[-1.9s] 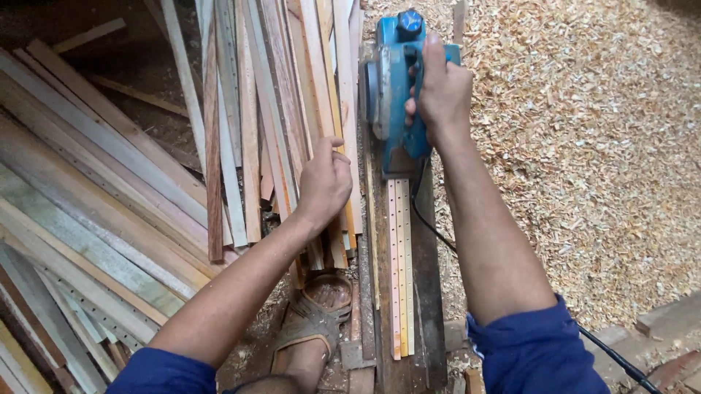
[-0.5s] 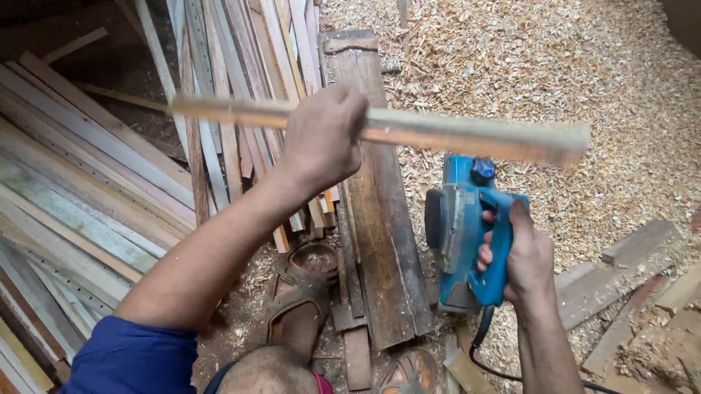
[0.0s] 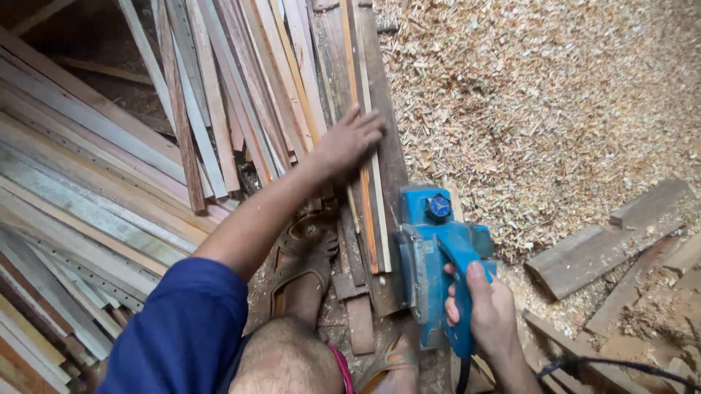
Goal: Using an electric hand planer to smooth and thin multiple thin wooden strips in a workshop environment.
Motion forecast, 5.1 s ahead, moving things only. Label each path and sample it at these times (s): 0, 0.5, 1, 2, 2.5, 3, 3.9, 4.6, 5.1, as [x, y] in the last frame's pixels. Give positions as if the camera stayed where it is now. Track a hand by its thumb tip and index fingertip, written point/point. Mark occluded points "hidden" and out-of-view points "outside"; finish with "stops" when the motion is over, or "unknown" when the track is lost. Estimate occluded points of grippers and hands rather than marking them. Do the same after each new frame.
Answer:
blue electric hand planer: [440, 266] [397, 278] [390, 183] [366, 109] [384, 201] [350, 59] [436, 187] [413, 195] [413, 195]
bundle of thin wooden strips: [365, 131] [361, 118] [361, 140] [363, 198] [355, 106] [347, 152] [350, 144] [340, 159] [180, 151]
left hand: [357, 146]/[381, 133] [357, 118]/[379, 112] [372, 93]/[380, 89] [297, 48]/[309, 20] [349, 77]/[365, 53] [271, 70]/[285, 28] [363, 154]/[337, 141] [343, 172]/[335, 163] [200, 252]/[187, 227]
right hand: [475, 267]/[447, 273] [419, 308]/[404, 319] [408, 173]/[389, 194] [382, 66]/[368, 104] [404, 204]/[391, 221] [360, 4]/[351, 49] [512, 153]/[475, 164] [499, 220]/[508, 211] [241, 315]/[247, 294]

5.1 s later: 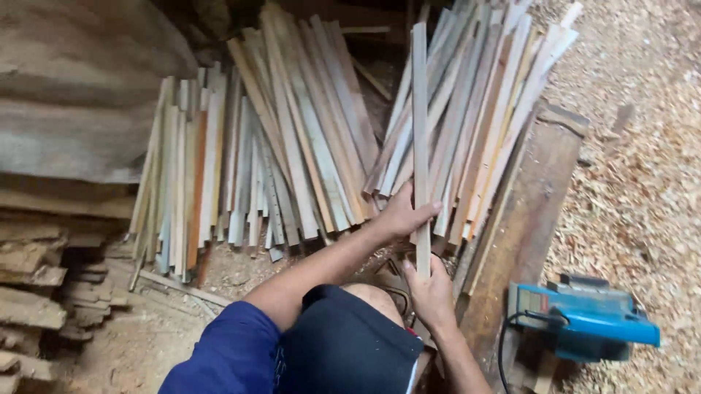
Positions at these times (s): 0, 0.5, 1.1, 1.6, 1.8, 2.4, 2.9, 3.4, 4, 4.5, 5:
blue electric hand planer: [580, 320] [580, 320] [580, 320] [580, 320] [580, 320] [588, 302] [589, 295] [584, 300] [610, 295] outside outside
bundle of thin wooden strips: [421, 150] [350, 83] [355, 68] [359, 83] stops
left hand: [434, 207]/[424, 190] [360, 127]/[336, 106] [375, 104]/[363, 94] [413, 165]/[412, 149] [428, 183]/[425, 164] [432, 203]/[429, 200] [445, 196]/[454, 190] [433, 206]/[435, 189] [464, 201]/[481, 174] outside outside
right hand: [409, 267]/[415, 259] [340, 181]/[343, 172] [357, 134]/[352, 123] [424, 190]/[432, 176] [495, 225]/[506, 214] [629, 305]/[654, 323] [635, 294]/[641, 310] [651, 303]/[639, 311] [660, 313]/[650, 319] outside outside

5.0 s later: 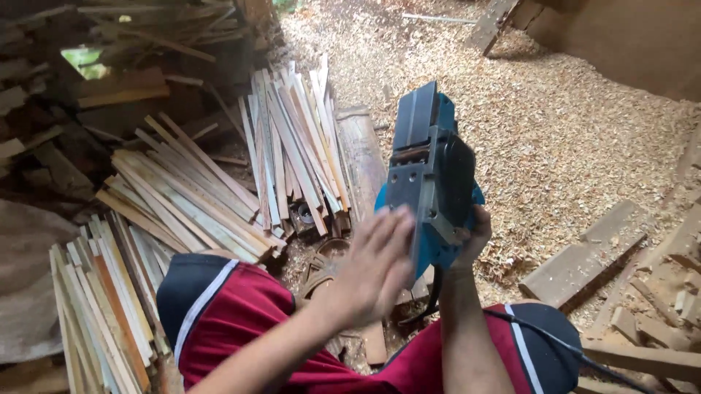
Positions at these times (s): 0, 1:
blue electric hand planer: [429, 181] [418, 202]
left hand: [404, 267]/[405, 220] [382, 133]/[388, 141]
right hand: [479, 212]/[459, 192] [466, 213]/[449, 220]

